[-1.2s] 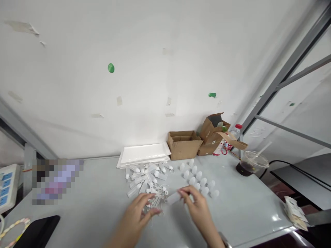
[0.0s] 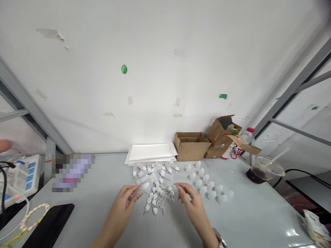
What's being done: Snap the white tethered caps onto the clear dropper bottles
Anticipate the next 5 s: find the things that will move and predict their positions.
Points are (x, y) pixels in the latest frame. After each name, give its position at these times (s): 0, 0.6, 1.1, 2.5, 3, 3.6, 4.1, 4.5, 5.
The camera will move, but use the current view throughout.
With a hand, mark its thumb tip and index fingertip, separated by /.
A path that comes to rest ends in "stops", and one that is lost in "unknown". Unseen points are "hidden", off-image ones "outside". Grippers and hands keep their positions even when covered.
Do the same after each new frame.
clear dropper bottle with white cap: (144, 187) (159, 206) (156, 198) (154, 209) (148, 202) (150, 200) (149, 203) (137, 210) (150, 202)
left hand: (138, 192)/(142, 187) (159, 211)/(160, 213) (151, 201)/(155, 194) (156, 207)/(153, 218) (148, 204)/(148, 212) (151, 203)/(150, 201) (151, 204)/(148, 212) (140, 209)/(135, 219) (150, 205)/(147, 194)
right hand: (179, 186)/(175, 187) (167, 190)/(169, 208) (173, 186)/(168, 190) (161, 202)/(160, 208) (167, 188)/(165, 188) (155, 204)/(162, 205) (160, 193)/(163, 199) (171, 177)/(172, 182) (155, 191)/(153, 188)

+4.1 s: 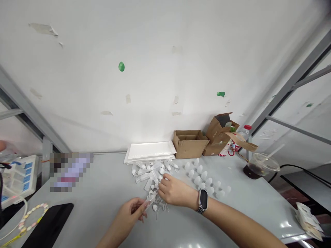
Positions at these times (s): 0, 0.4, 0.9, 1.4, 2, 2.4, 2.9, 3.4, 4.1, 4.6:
clear dropper bottle with white cap: (149, 200) (137, 207) (149, 200) (206, 165) (210, 170) stops
clear dropper bottle with white cap: hidden hidden hidden (144, 177) (137, 181) (135, 185) (161, 194) (153, 202) (155, 204) (152, 201)
left hand: (151, 202)/(148, 209) (140, 207)/(136, 217) (150, 202)/(147, 192) (142, 183)/(142, 178) (134, 184)/(132, 185) (128, 188)/(128, 188) (153, 200)/(154, 198) (150, 186)/(154, 190) (152, 192)/(157, 194) (148, 188)/(151, 188)
right hand: (160, 191)/(163, 196) (170, 174)/(172, 180) (154, 188)/(153, 186) (201, 163)/(202, 164) (209, 165)/(211, 166) (181, 180)/(177, 180) (162, 187)/(158, 185) (149, 203)/(148, 213) (157, 193)/(148, 209) (154, 196)/(150, 207)

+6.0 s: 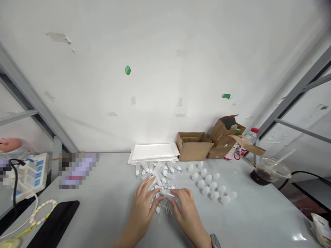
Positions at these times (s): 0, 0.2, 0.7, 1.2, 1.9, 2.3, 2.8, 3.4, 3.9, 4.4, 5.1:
clear dropper bottle with white cap: (168, 195) (166, 200) (212, 190) (241, 193) (230, 192) (229, 193) (226, 191) (221, 187) stops
clear dropper bottle with white cap: hidden hidden hidden (147, 181) (143, 181) (142, 181) (135, 179) (159, 199) (159, 199) (158, 200) (159, 208)
left hand: (158, 196)/(161, 190) (158, 201)/(158, 211) (149, 186)/(150, 184) (145, 182)/(145, 182) (138, 183)/(140, 181) (136, 183)/(139, 180) (131, 182)/(133, 178) (154, 204)/(158, 200) (153, 204)/(159, 195) (153, 203)/(159, 195) (154, 205)/(154, 221)
right hand: (174, 198)/(170, 193) (173, 202)/(163, 195) (209, 195)/(209, 190) (237, 193)/(239, 196) (229, 198)/(230, 199) (234, 202)/(226, 194) (208, 184)/(207, 177) (168, 189)/(168, 200) (167, 190)/(165, 196) (164, 193)/(167, 206) (164, 203)/(164, 208)

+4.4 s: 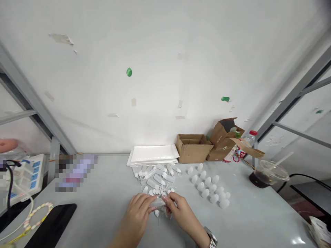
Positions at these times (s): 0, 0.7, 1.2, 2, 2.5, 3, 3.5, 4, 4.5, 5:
clear dropper bottle with white cap: (158, 203) (158, 211) (147, 214) (159, 206) (154, 200) (213, 180) (212, 186) (210, 186) (207, 186) (207, 186)
clear dropper bottle with white cap: hidden hidden hidden hidden hidden (144, 191) (143, 192) (144, 193) (158, 205) (154, 198)
left hand: (152, 205)/(159, 198) (153, 208)/(153, 225) (149, 206)/(138, 227) (155, 204)/(153, 221) (151, 203)/(150, 215) (143, 194)/(139, 192) (141, 195)/(137, 198) (142, 196)/(141, 197) (155, 210)/(155, 212) (152, 201)/(152, 196)
right hand: (164, 195)/(167, 208) (164, 205)/(164, 211) (170, 196)/(168, 195) (166, 188)/(168, 204) (168, 189)/(166, 185) (207, 178)/(206, 179) (208, 180)/(209, 183) (192, 183)/(190, 184) (166, 190)/(168, 203) (172, 187)/(170, 196)

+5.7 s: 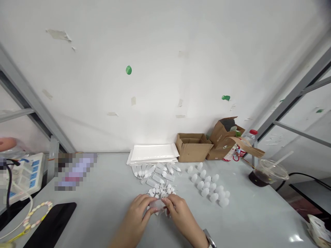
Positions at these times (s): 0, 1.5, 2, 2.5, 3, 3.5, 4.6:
clear dropper bottle with white cap: (158, 205) (157, 202) (158, 206) (153, 201) (160, 203) (204, 175) (200, 178)
left hand: (155, 206)/(158, 202) (154, 200)/(152, 208) (159, 209)/(155, 215) (151, 204)/(149, 209) (160, 205)/(161, 201) (158, 208)/(159, 193) unknown
right hand: (165, 197)/(166, 212) (164, 194)/(162, 190) (163, 194)/(160, 203) (170, 183)/(166, 182) (166, 195)/(162, 197) (200, 170)/(202, 174) unknown

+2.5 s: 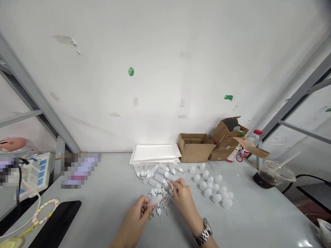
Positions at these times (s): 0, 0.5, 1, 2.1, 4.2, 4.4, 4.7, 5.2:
clear dropper bottle with white cap: (155, 200) (162, 203) (206, 175) (202, 178) stops
clear dropper bottle with white cap: hidden hidden hidden (172, 170) (175, 172) (173, 173) (172, 175) (162, 185)
left hand: (153, 204)/(151, 209) (162, 205)/(163, 201) (160, 208)/(161, 194) unknown
right hand: (172, 183)/(168, 182) (168, 195)/(164, 197) (202, 170)/(204, 175) unknown

